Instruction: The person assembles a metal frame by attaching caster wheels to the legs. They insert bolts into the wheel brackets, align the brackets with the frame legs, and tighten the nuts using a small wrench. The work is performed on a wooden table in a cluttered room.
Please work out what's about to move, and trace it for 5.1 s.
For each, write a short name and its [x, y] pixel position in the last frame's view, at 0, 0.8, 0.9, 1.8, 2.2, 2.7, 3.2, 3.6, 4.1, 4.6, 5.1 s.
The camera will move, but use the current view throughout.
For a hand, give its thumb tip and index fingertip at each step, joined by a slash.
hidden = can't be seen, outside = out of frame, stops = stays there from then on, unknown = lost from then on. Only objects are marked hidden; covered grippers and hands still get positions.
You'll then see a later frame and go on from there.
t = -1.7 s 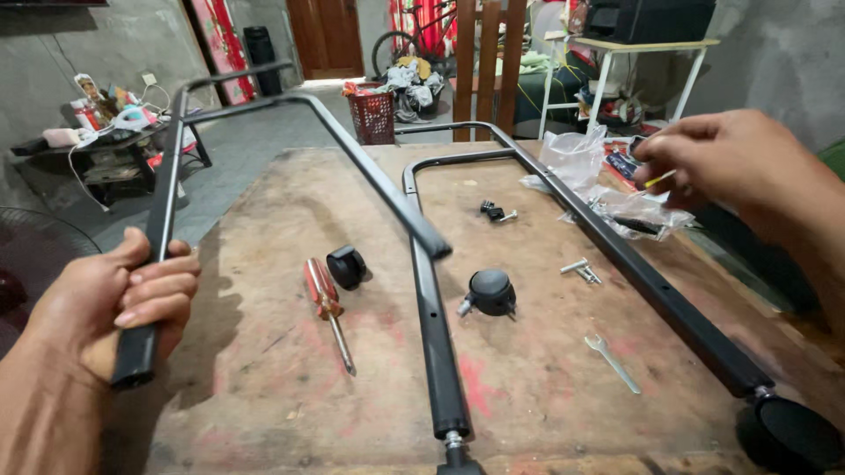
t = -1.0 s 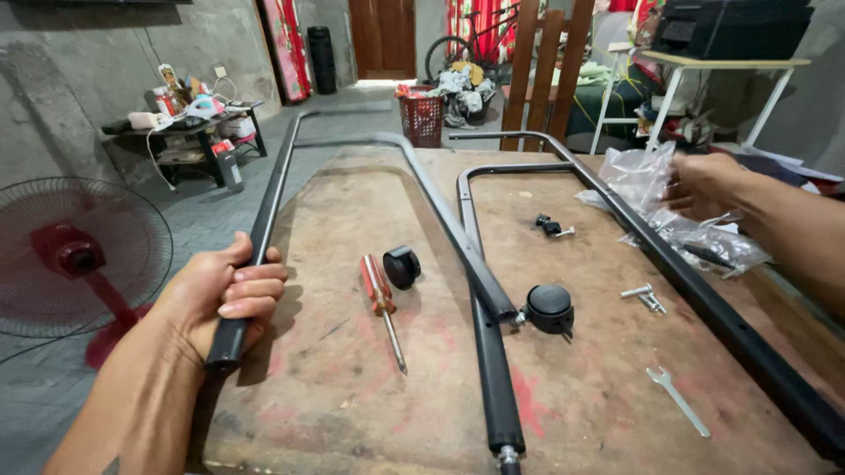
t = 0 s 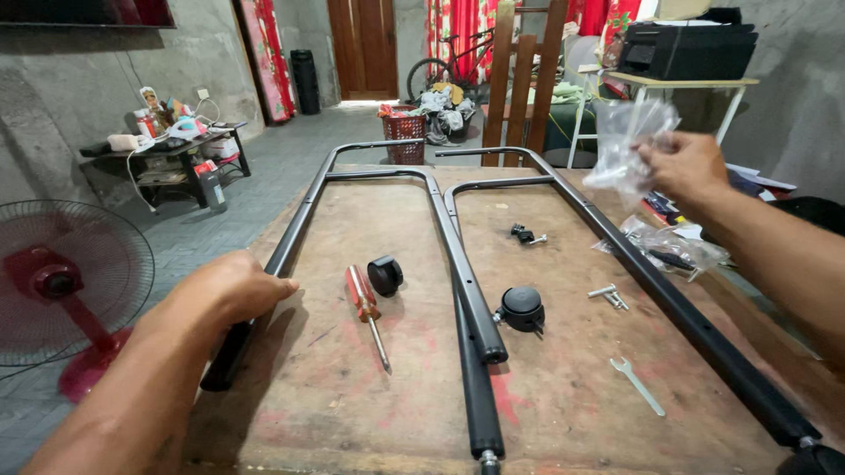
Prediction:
black metal frame without wheels: [304, 214] [325, 194] [325, 194] [325, 194] [325, 194] [325, 194] [325, 194] [325, 194] [301, 221] [284, 230] [284, 230]
clear plastic bag: [629, 145] [576, 132] [578, 139] [580, 207] [539, 223] [521, 176] [563, 233] stops
small silver wrench: hidden [568, 179] [553, 192] [603, 286] hidden hidden hidden [738, 301] [756, 337] [682, 326] [608, 315]
left hand: [296, 287]/[257, 299] [492, 163]/[490, 192] [497, 164]/[492, 187] [592, 128]/[537, 141] [492, 179]/[481, 171] [464, 157]/[462, 164] [464, 226]/[436, 257] [486, 281]/[440, 303] [452, 313]/[431, 314] [389, 284]/[395, 285] [340, 323]/[349, 350]
right hand: [638, 150]/[634, 148] [609, 157]/[582, 154] [609, 170]/[587, 173] [592, 258]/[539, 251] [590, 243]/[550, 240] [600, 278]/[573, 270] [705, 272]/[685, 305] [714, 310]/[707, 315] [726, 339]/[730, 356] [723, 295]/[710, 304] [611, 316]/[595, 316]

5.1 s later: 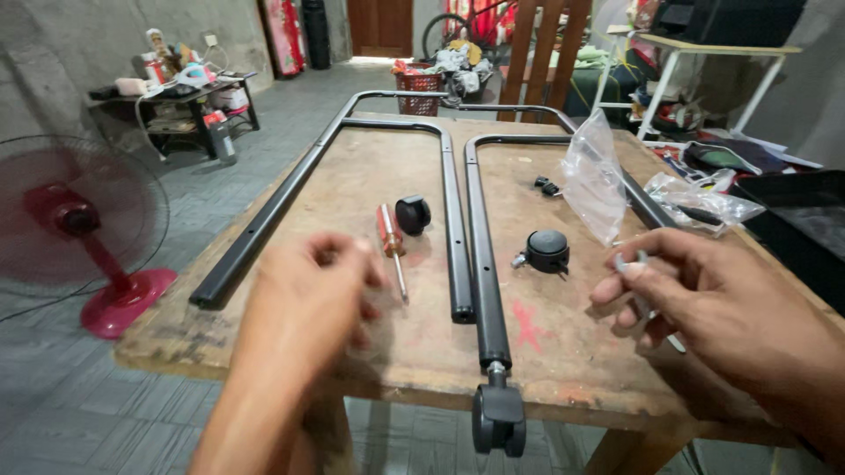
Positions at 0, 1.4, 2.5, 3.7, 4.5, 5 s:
black metal frame with caster wheels: [631, 193] [639, 210] [644, 204] [650, 201] [496, 158] [495, 158]
small silver wrench: [634, 264] [534, 329] [510, 322] [532, 313] [565, 271] [587, 262]
black caster wheel: [499, 418] [469, 392] [480, 366] [502, 365] [521, 311] [523, 286]
left hand: [372, 253]/[379, 281] [511, 386]/[496, 395] [537, 362]/[516, 365] [455, 257]/[492, 338] [504, 175]/[553, 207] [504, 160]/[547, 176]
right hand: [637, 264]/[620, 266] [572, 330]/[570, 334] [543, 320]/[547, 324] [561, 319]/[555, 321] [599, 289]/[583, 298] [640, 279]/[592, 259]

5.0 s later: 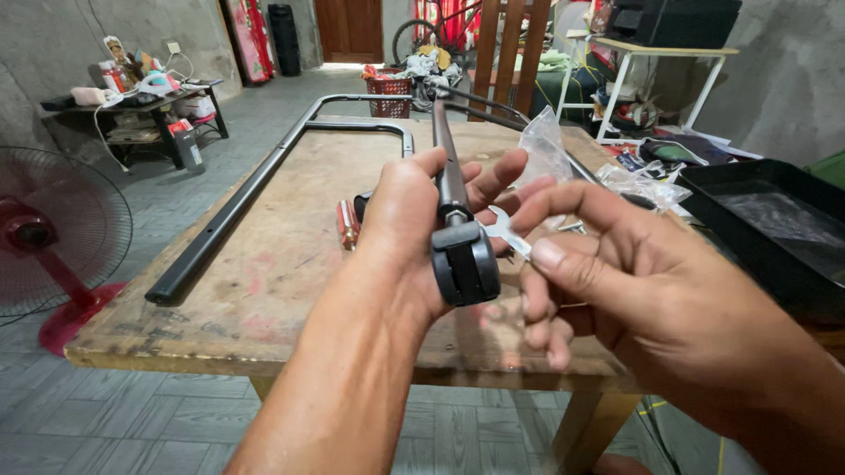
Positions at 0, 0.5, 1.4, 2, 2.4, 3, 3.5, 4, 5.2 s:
black metal frame with caster wheels: [446, 152] [458, 164] [460, 143] [466, 153] [472, 151] [476, 144] [474, 142] [474, 140] [498, 152]
small silver wrench: [510, 235] [524, 237] [532, 185] [517, 169] [530, 158] [536, 156] [533, 155] [525, 156] [568, 183]
black caster wheel: [465, 265] [497, 267] [511, 240] [507, 224] [511, 222] [517, 225] [514, 221] [515, 219] [542, 248]
left hand: [444, 150]/[484, 164] [466, 156]/[520, 168] [459, 131]/[492, 147] [458, 132]/[505, 138] [458, 129]/[506, 141] [457, 118]/[500, 143] [456, 112]/[494, 141] [456, 113]/[501, 137] [519, 105]/[520, 115]
right hand: [550, 246]/[516, 233] [549, 239]/[533, 226] [569, 165]/[549, 167] [553, 150]/[537, 146] [571, 131]/[557, 138] [573, 125]/[560, 128] [564, 124]/[552, 126] [559, 130]/[549, 127] [610, 187]/[584, 201]

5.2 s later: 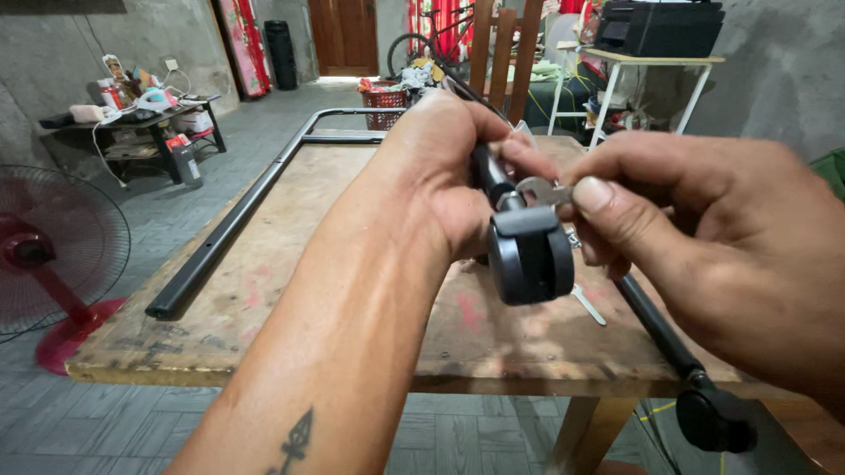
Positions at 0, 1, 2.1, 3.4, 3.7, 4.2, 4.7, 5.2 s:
black metal frame with caster wheels: [486, 165] [481, 166] [486, 167] [532, 167] [524, 168] [549, 134] [520, 148] [475, 161]
small silver wrench: [552, 194] [534, 205] [543, 206] hidden hidden hidden hidden hidden
black caster wheel: [531, 256] [531, 266] [536, 265] [596, 248] [581, 249] [625, 203] [570, 233] [521, 273]
left hand: [505, 119]/[505, 129] [473, 108]/[486, 127] [478, 102]/[486, 120] [507, 118]/[522, 122] [508, 122]/[515, 126] [540, 89]/[549, 93] [532, 94]/[528, 107] [468, 129]/[483, 135]
right hand: [590, 197]/[567, 211] [577, 204]/[551, 210] [580, 207]/[549, 213] [599, 267]/[563, 264] [584, 272]/[543, 275] [603, 239]/[564, 234] [551, 260]/[521, 261] [565, 280]/[541, 273]

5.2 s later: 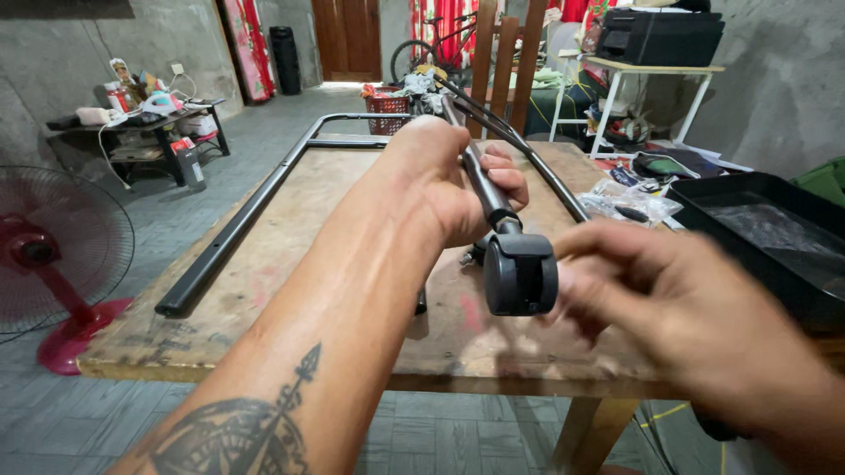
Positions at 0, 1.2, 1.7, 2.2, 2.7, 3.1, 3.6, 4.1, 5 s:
black metal frame with caster wheels: [475, 165] [491, 174] [493, 172] [497, 168] [499, 171] [507, 178] [513, 195] [520, 209] [518, 208]
small silver wrench: hidden [546, 200] [552, 197] [562, 189] [557, 197] [574, 203] hidden hidden hidden
black caster wheel: [520, 274] [540, 268] [542, 267] [548, 261] [549, 260] [563, 266] [566, 280] [558, 286] [571, 297]
left hand: [468, 133]/[484, 139] [483, 134]/[492, 133] [485, 131]/[496, 129] [490, 128]/[496, 127] [491, 129]/[492, 129] [489, 122]/[488, 130] [498, 118]/[498, 134] [494, 127]/[494, 153] [493, 127]/[492, 156]
right hand: [563, 280]/[540, 274] [581, 176]/[569, 173] [591, 170]/[578, 173] [600, 162]/[587, 168] [598, 176]/[578, 182] [616, 186]/[593, 196] [592, 283]/[561, 286] [510, 322]/[498, 310] [517, 335]/[499, 329]

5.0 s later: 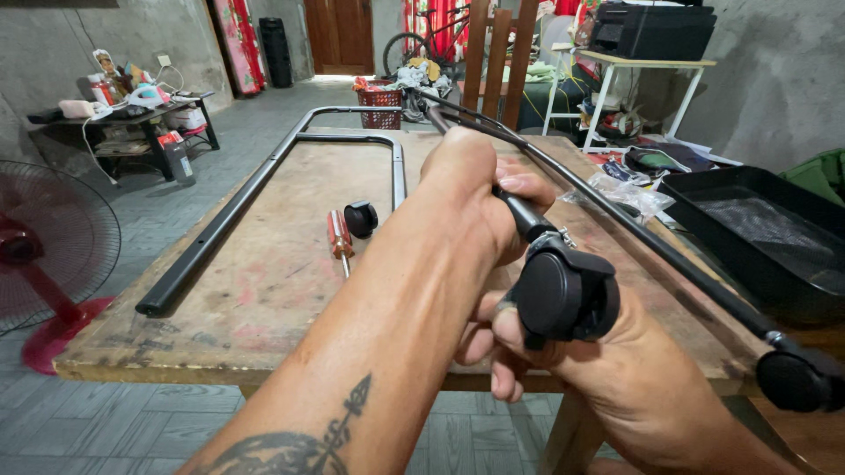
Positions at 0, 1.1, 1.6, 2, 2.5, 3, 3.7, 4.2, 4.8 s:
black metal frame with caster wheels: [512, 205] [487, 192] [492, 191] [496, 186] [502, 181] [501, 180] [498, 181] [498, 181] [443, 176]
small silver wrench: hidden [565, 171] [557, 189] [553, 189] [558, 181] [554, 176] [547, 184] [556, 184] [495, 240]
black caster wheel: [565, 296] [535, 268] [543, 267] [549, 260] [557, 253] [554, 253] [548, 257] [540, 247] [474, 283]
left hand: [487, 122]/[485, 152] [468, 143]/[460, 148] [474, 136]/[468, 141] [477, 132]/[471, 136] [480, 130]/[476, 130] [483, 129]/[479, 129] [480, 134]/[477, 132] [476, 141]/[473, 140] [454, 174]/[453, 173]
right hand: [510, 335]/[492, 328] [622, 144]/[597, 140] [604, 155]/[579, 152] [595, 149]/[575, 153] [586, 140]/[572, 143] [585, 136]/[573, 138] [580, 148]/[568, 152] [596, 169]/[566, 164] [523, 240]/[511, 236]

